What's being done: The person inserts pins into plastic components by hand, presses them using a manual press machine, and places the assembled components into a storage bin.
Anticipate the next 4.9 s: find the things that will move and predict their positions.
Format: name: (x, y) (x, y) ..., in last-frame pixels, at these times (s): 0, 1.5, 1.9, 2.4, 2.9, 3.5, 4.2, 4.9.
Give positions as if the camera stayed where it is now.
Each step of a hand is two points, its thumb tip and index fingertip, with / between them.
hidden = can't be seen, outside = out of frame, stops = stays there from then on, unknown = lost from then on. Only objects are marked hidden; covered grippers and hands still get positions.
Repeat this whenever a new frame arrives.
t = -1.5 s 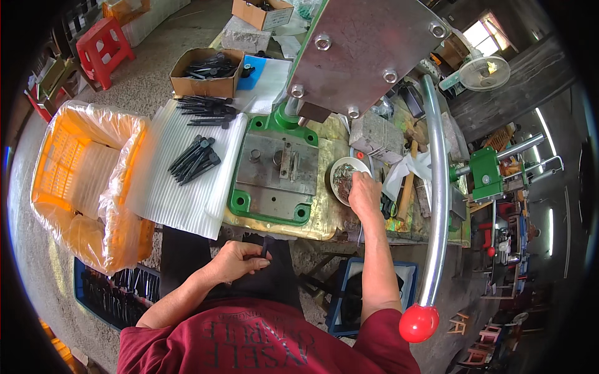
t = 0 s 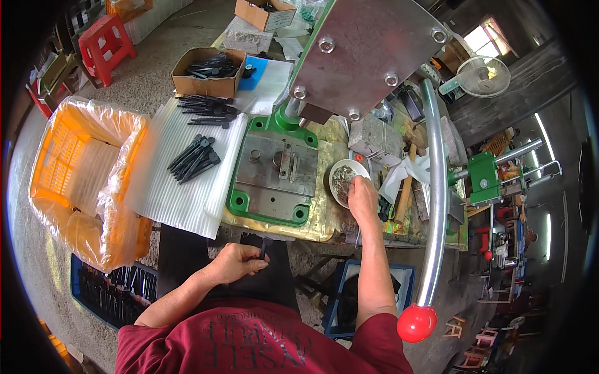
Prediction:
black plastic component: (263, 252) (261, 239) (257, 211) (252, 213) (252, 216) (247, 214) (248, 196) (273, 142)
left hand: (265, 264)/(266, 261) (267, 249)/(270, 248) (261, 216)/(269, 212) (257, 218)/(265, 213) (261, 225)/(267, 222) (256, 221)/(263, 217) (260, 203)/(264, 201) (278, 148)/(279, 144)
right hand: (354, 185)/(355, 182) (350, 194)/(357, 187) (292, 230)/(302, 219) (281, 235)/(293, 225) (282, 234)/(293, 230) (282, 229)/(288, 220) (290, 222)/(298, 216) (302, 232)/(307, 229)

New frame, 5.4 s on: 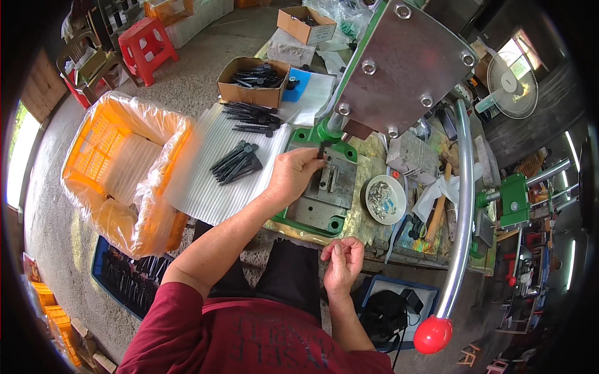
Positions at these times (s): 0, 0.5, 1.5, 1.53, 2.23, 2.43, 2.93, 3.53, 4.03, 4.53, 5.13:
black plastic component: (320, 155) (330, 160) (328, 156) (329, 157) (292, 145) (252, 142) (233, 159) (234, 156) hidden hidden hidden
black plastic component: hidden hidden hidden hidden hidden (252, 131) (252, 131) (252, 131) (255, 131) (255, 134) (281, 213)
steel press lever with red knob: (466, 220) (466, 220) (417, 187) (420, 187) (460, 219) (465, 215) stops
left hand: (321, 163)/(322, 155) (324, 166)/(328, 159) (328, 166)/(327, 158) (326, 166)/(325, 159) (295, 156)/(294, 152) (252, 157)/(249, 152) (242, 184)/(237, 176) (244, 190)/(239, 183) (251, 133)/(252, 128) (246, 141)/(248, 132) (289, 227)/(292, 220)
right hand: (339, 245)/(344, 240) (441, 281)/(437, 269) (355, 264)/(362, 269) (354, 262)/(362, 269) (456, 319)/(461, 299) (412, 266)/(406, 260) (365, 250)/(359, 250) (357, 247)/(352, 247) (351, 244)/(346, 244) (346, 246)/(340, 246) (300, 246)/(296, 246)

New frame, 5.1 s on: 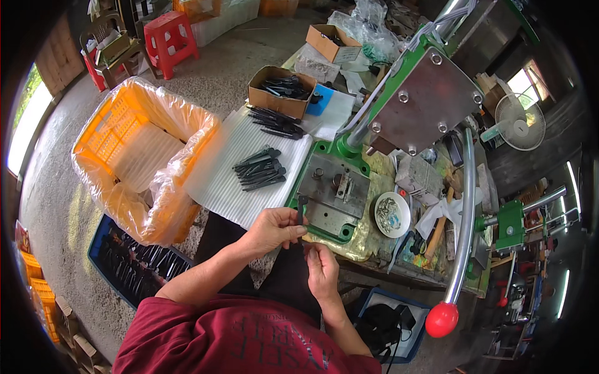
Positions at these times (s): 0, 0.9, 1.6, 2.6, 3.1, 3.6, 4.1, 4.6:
black plastic component: (300, 215) (301, 227) (300, 232) (304, 227) (305, 221) (305, 224) (304, 226) (308, 192)
left hand: (305, 230)/(308, 224) (307, 240)/(310, 240) (306, 244)/(306, 245) (311, 239)/(313, 239) (312, 228)/(316, 227) (311, 231)/(315, 230) (314, 234)/(317, 235) (318, 199)/(321, 200)
right hand: (313, 249)/(308, 249) (350, 248)/(347, 250) (396, 220)/(397, 219) (385, 229)/(390, 223) (333, 246)/(343, 238) (327, 249)/(336, 241) (330, 246)/(337, 241) (339, 248)/(342, 243)

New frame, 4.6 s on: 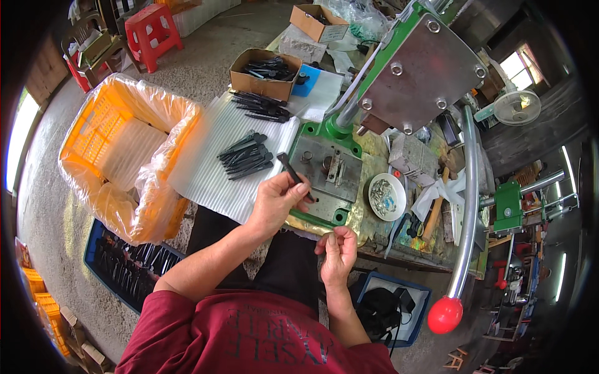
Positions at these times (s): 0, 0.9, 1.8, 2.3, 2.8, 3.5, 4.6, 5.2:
black plastic component: (295, 178) (324, 148) (336, 153) (338, 151) (338, 151) (338, 152) (295, 142) (240, 146)
steel press lever with red knob: (471, 211) (471, 211) (471, 211) (490, 216) (434, 181) (485, 215) (470, 207) (470, 207)
left hand: (307, 184)/(309, 184) (327, 153)/(325, 149) (332, 159)/(334, 152) (336, 157)/(337, 150) (335, 158)/(333, 150) (334, 156)/(337, 148) (306, 151)/(308, 154) (248, 161)/(250, 151)

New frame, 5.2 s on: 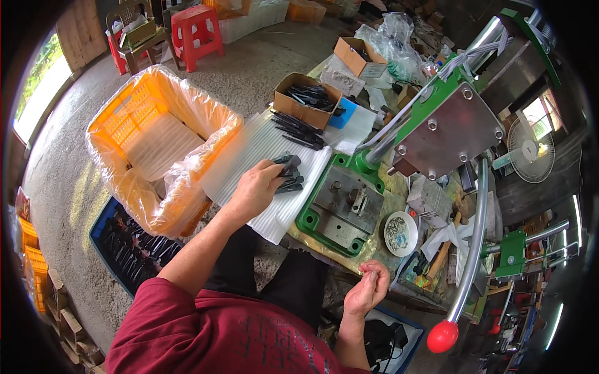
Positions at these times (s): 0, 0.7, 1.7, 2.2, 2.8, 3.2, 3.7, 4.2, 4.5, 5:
black plastic component: (300, 142) (300, 142) (297, 152) (316, 244) (325, 261) (312, 259) stops
left hand: (281, 179)/(285, 170) (274, 184)/(276, 180) (284, 153)/(284, 148) (301, 248)/(302, 242) (316, 270)/(319, 259) (309, 270)/(312, 263) (308, 270)/(310, 265) stops
right hand: (374, 271)/(371, 267) (365, 271)/(361, 268) (351, 268)/(348, 265) (341, 250)/(339, 242) (338, 258)/(341, 254) (404, 244)/(405, 243) (402, 237)/(403, 234) (406, 238)/(408, 237) stops

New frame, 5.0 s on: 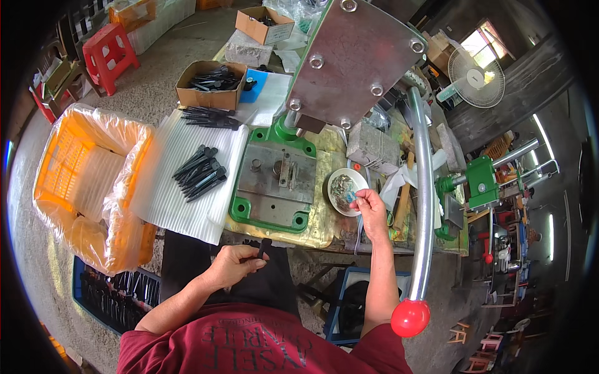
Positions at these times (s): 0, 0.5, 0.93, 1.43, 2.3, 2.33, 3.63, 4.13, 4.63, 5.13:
black plastic component: (261, 252) (273, 246) (288, 234) (292, 234) (286, 233) (286, 233) (256, 220) (257, 222) (256, 224) (245, 210)
left hand: (264, 263)/(266, 257) (277, 258)/(277, 251) (291, 239)/(288, 229) (283, 241)/(284, 231) (279, 241)/(279, 232) (279, 241)/(279, 233) (261, 225)/(266, 219) (265, 230)/(270, 225) (266, 230)/(269, 227) (255, 214)/(260, 214)
right hand: (357, 199)/(356, 195) (335, 215)/(341, 205) (301, 231)/(309, 221) (294, 234)/(303, 223) (290, 233)/(291, 232) (289, 233)/(291, 232) (288, 236)/(283, 239) (290, 236)/(285, 239) (283, 231)/(277, 236) (280, 230)/(277, 233)

